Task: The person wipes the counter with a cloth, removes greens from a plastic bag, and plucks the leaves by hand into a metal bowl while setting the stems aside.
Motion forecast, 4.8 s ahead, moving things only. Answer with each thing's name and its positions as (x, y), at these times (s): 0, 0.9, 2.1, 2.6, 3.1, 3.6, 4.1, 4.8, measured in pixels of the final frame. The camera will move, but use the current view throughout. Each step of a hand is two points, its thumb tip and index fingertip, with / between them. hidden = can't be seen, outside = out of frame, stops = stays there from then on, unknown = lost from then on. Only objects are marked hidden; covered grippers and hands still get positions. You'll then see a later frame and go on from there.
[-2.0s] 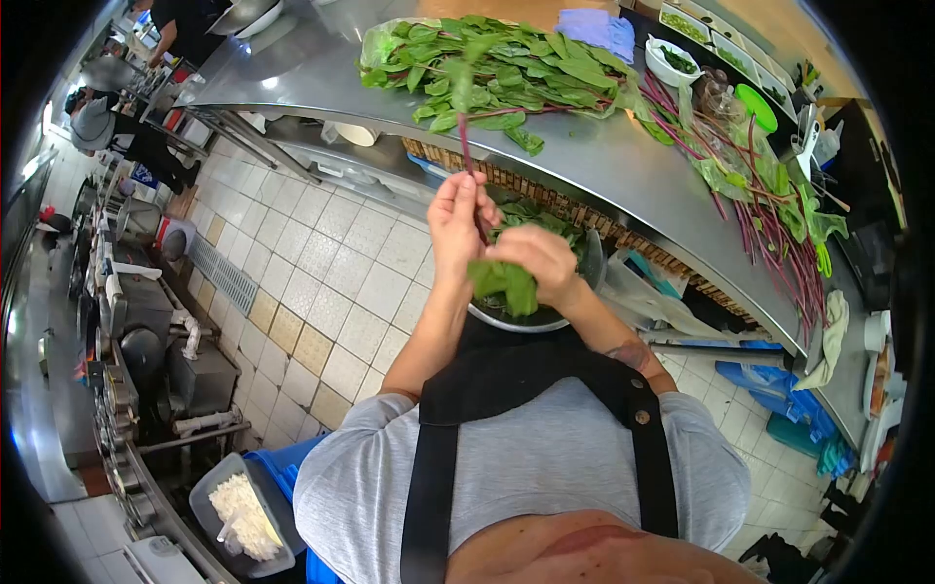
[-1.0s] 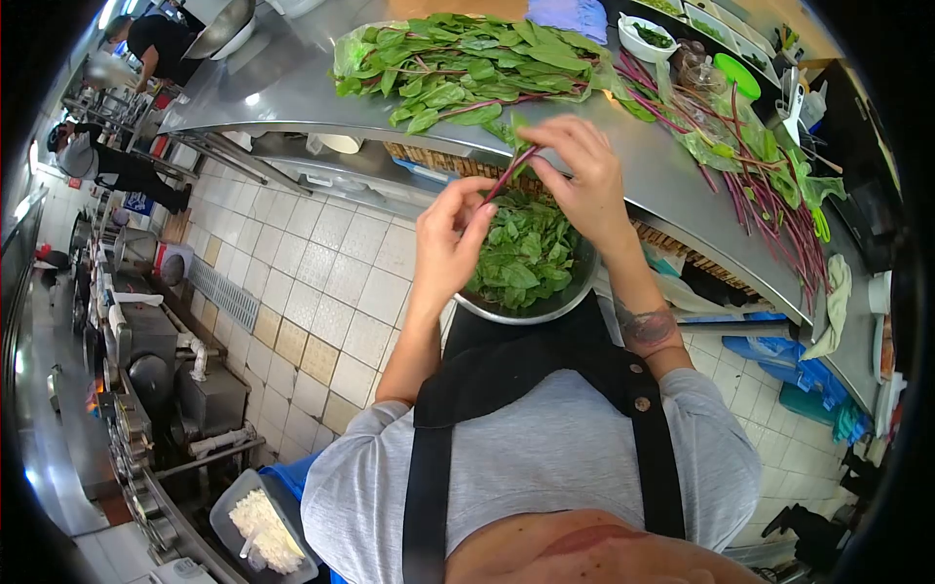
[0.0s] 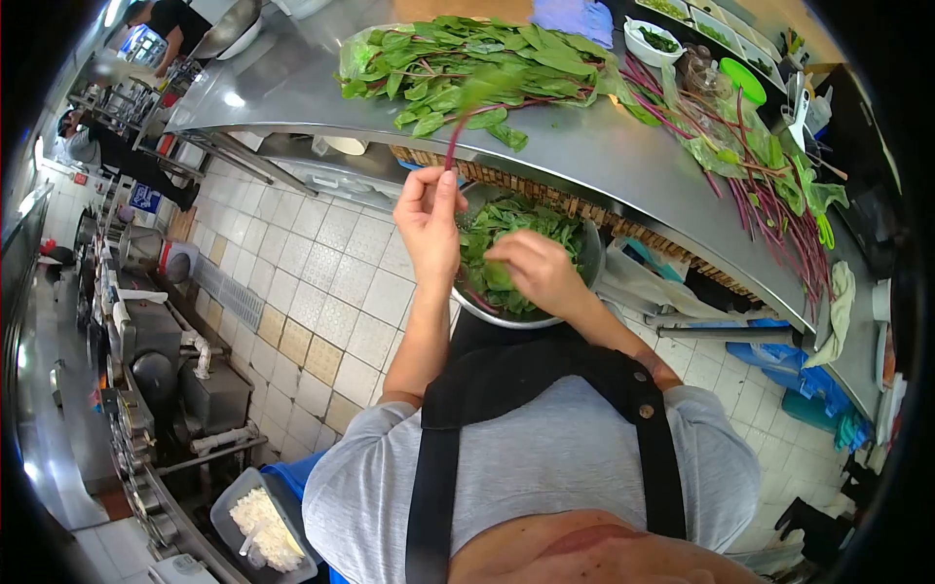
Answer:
leafy red stem: (449, 168) (463, 188) hidden hidden hidden hidden hidden hidden
leafy red stem: (450, 117) (450, 117) (450, 117) (466, 90) (590, 14) (622, 13) (482, 105) (387, 127)
left hand: (452, 175)/(454, 176) (464, 192)/(465, 188) unknown
right hand: (508, 263)/(493, 252) (564, 185)/(557, 172) (584, 115)/(572, 101) (513, 89)/(510, 80) outside outside (492, 90)/(487, 73) (472, 209)/(484, 198)

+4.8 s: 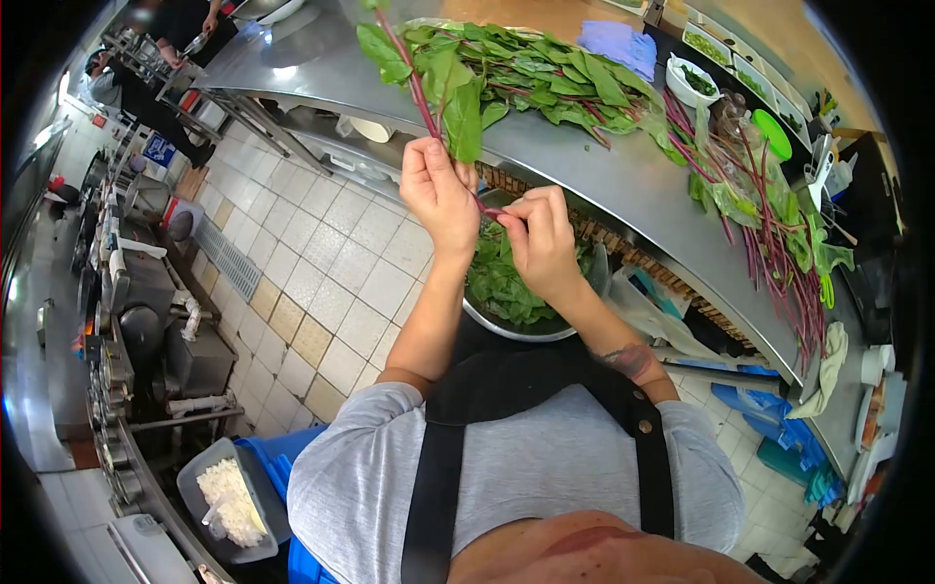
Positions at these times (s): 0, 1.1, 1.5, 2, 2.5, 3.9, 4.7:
leafy red stem: (428, 120) (428, 120) (475, 126) (456, 123) (558, 144) (510, 167) (472, 166)
left hand: (429, 138)/(447, 152) (421, 119)/(433, 126) (468, 139)/(481, 141) (454, 137)/(473, 143) (525, 184)/(534, 186) (501, 184)/(520, 205) (480, 177)/(493, 201)
right hand: (498, 216)/(513, 208) (521, 240)/(531, 230) (558, 181)/(553, 178) (521, 224)/(530, 214) (539, 163)/(536, 163) (535, 228)/(537, 191) (547, 247)/(526, 217)

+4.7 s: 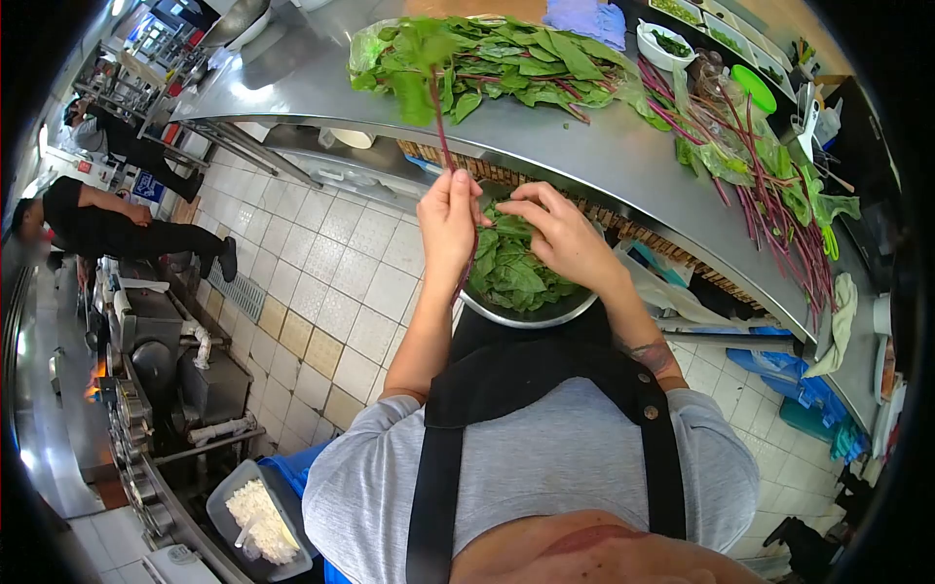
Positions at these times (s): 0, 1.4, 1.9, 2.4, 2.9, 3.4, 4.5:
leafy red stem: (447, 161) (483, 201) (503, 206) (447, 171) hidden hidden hidden
left hand: (458, 170)/(476, 193) (486, 205)/(482, 219) (507, 212)/(501, 227) (465, 171)/(468, 173) (767, 145)/(776, 113) (486, 79)/(484, 97) (490, 45)/(480, 49)
right hand: (536, 232)/(510, 204) (538, 181)/(532, 162) (520, 191)/(520, 187) (529, 262)/(516, 228) (538, 301)/(526, 269) (524, 303)/(506, 273) (516, 18)/(517, 10)

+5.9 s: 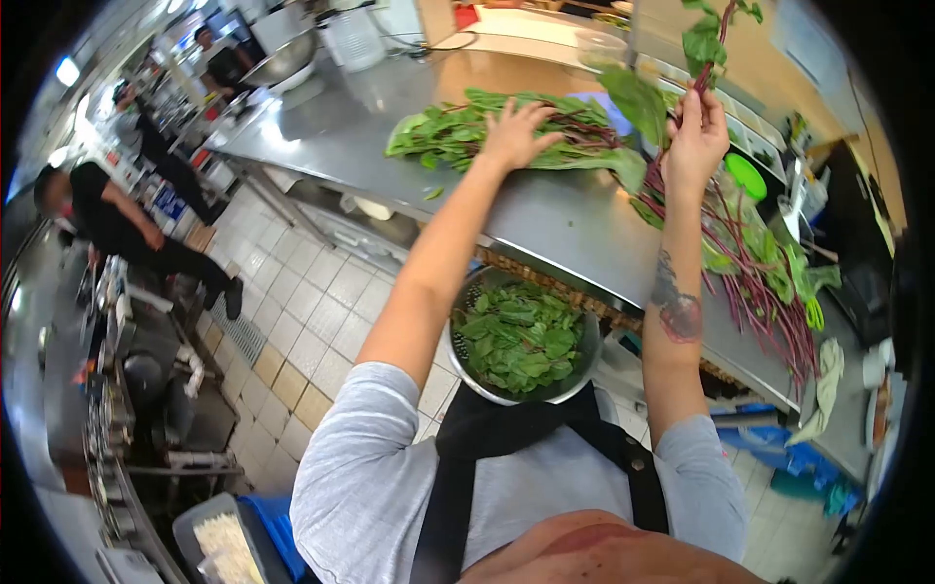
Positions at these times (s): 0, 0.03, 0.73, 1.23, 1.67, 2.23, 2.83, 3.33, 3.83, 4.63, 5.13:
leafy red stem: (703, 76) (717, 84) (571, 119) (491, 240) (505, 249) (477, 237) (468, 238) (492, 256) (499, 276) (515, 268) (500, 265)
left hand: (561, 141)/(552, 111) (562, 141)/(553, 112) (537, 149)/(557, 136) (495, 249)/(507, 239) (491, 242)/(506, 231) (471, 228)/(483, 219) (456, 232)/(471, 219) (487, 252)/(505, 241) (490, 273)/(512, 266) (505, 277)/(522, 280) (494, 273)/(501, 274)
right hand: (693, 93)/(692, 86) (710, 95)/(709, 87) (589, 131)/(566, 133) (513, 311)/(505, 294) (539, 297)/(528, 293) (530, 309)/(531, 311) (506, 303)/(502, 278) (526, 324)/(526, 320) (524, 294)/(513, 272) (527, 293)/(515, 276) (509, 305)/(515, 296)

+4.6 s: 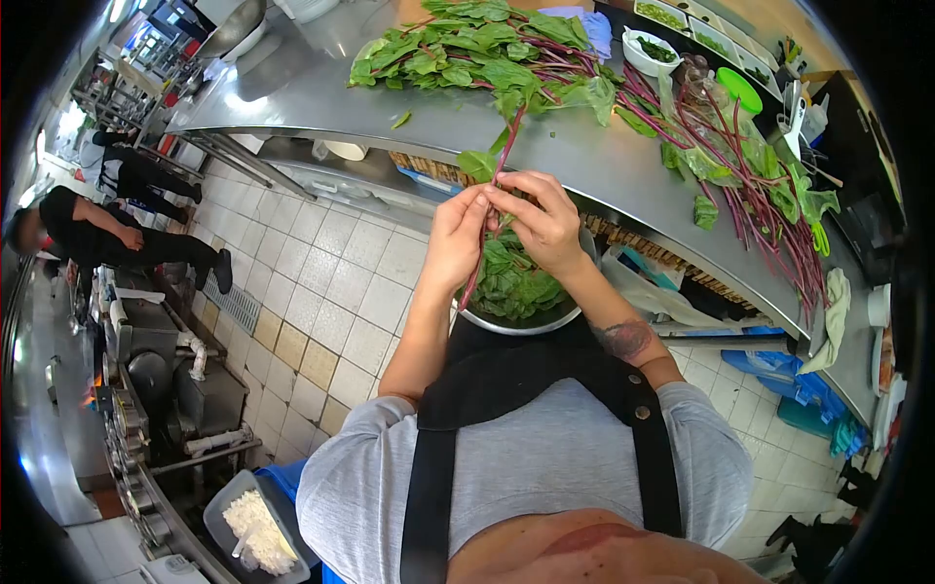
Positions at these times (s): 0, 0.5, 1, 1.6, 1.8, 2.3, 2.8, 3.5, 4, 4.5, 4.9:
leafy red stem: (494, 182) (477, 181) (485, 179) (495, 182) (501, 185) (487, 178) (489, 191) (479, 203) (481, 210) (465, 247) (432, 231)
left hand: (484, 194)/(504, 195) (471, 191)/(479, 191) (468, 196)/(497, 220) (484, 208)/(496, 244) (491, 206)/(496, 230) (470, 203)/(497, 220) (479, 192)/(499, 217) (482, 202)/(483, 217) (475, 213)/(468, 222) (449, 214)/(460, 232) (426, 190)/(443, 198)
right hand: (511, 209)/(494, 191) (493, 224)/(498, 214) (509, 185)/(509, 160) (503, 203)/(505, 191) (503, 210)/(506, 202) (535, 167)/(530, 162) (502, 196)/(498, 182) (501, 208)/(495, 206) (514, 202)/(510, 184) (538, 197)/(537, 191) (650, 199)/(667, 178)

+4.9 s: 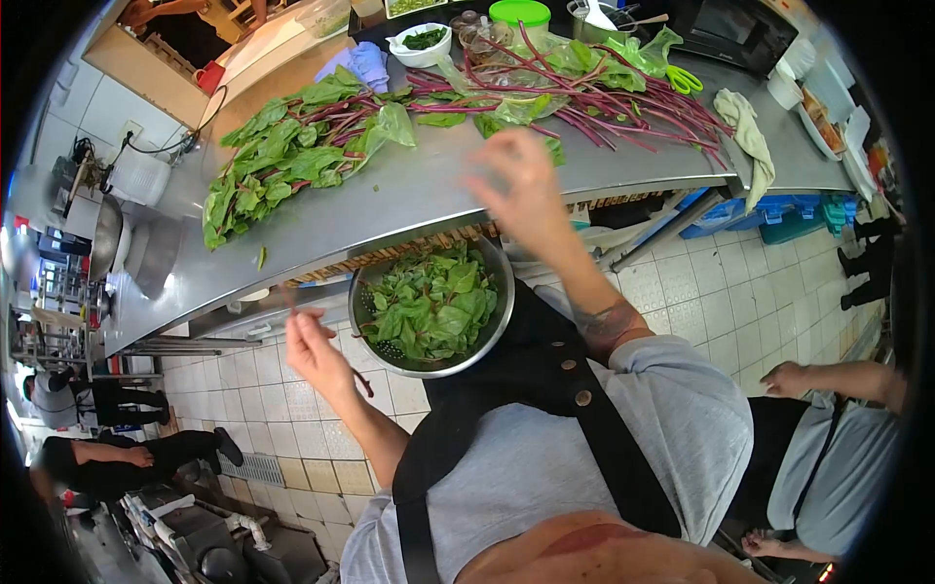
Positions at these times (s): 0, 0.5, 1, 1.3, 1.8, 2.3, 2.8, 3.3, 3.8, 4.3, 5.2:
leafy red stem: (324, 345) (360, 178) hidden hidden hidden hidden hidden hidden hidden hidden hidden
leafy red stem: hidden hidden hidden (295, 126) (196, 186) (338, 208) (326, 248) (299, 289) (296, 284) (323, 270) (339, 270)
left hand: (297, 317)/(316, 312) (395, 148)/(402, 115) (390, 88)/(379, 71) (336, 113)/(335, 101) (244, 124)/(237, 111) (415, 306)/(422, 285) (387, 279)/(371, 282) (339, 296)/(329, 288) (314, 300)/(299, 291) (359, 302)/(343, 287) (360, 311)/(363, 315)
right hand: (475, 188)/(476, 159) (450, 307)/(424, 282) (466, 338)/(436, 317) (459, 346)/(429, 327) (447, 336)/(421, 320) (397, 244)/(377, 259) (396, 290)/(394, 276) (389, 296)/(386, 292) (418, 309)/(395, 297) (356, 294)/(343, 279) (371, 303)/(382, 295)

